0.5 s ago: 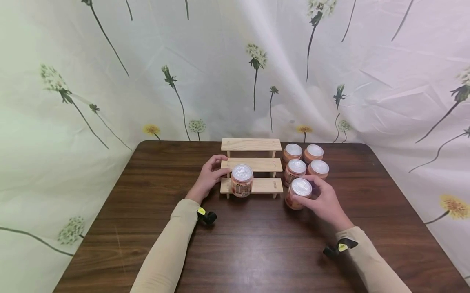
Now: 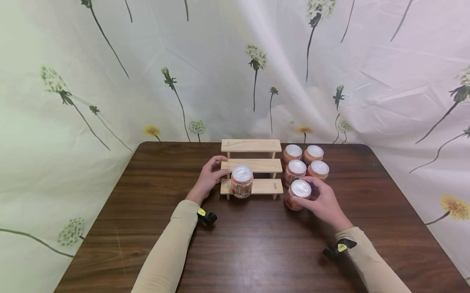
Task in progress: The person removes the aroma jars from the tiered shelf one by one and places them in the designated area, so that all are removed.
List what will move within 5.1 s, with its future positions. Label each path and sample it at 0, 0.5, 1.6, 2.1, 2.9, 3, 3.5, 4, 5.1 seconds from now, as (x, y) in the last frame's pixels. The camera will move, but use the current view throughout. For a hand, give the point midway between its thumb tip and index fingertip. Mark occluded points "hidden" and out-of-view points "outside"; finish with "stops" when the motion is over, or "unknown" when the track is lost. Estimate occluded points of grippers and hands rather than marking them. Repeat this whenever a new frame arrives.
orange aroma jar with white lid: (242, 181) (242, 181) (242, 181) (242, 181) (242, 181) (242, 181) (242, 182) (244, 183) (279, 180)
right hand: (287, 189) (287, 188) (289, 187) (283, 177) (235, 174) (232, 174) (228, 175) (229, 178) (264, 173)

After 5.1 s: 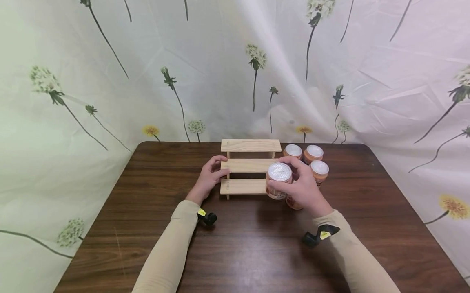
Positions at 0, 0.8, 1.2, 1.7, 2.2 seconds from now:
orange aroma jar with white lid: (278, 180) (316, 177) (328, 179) (328, 186) (322, 193)
right hand: (264, 172) (302, 169) (315, 170) (316, 178) (309, 186)

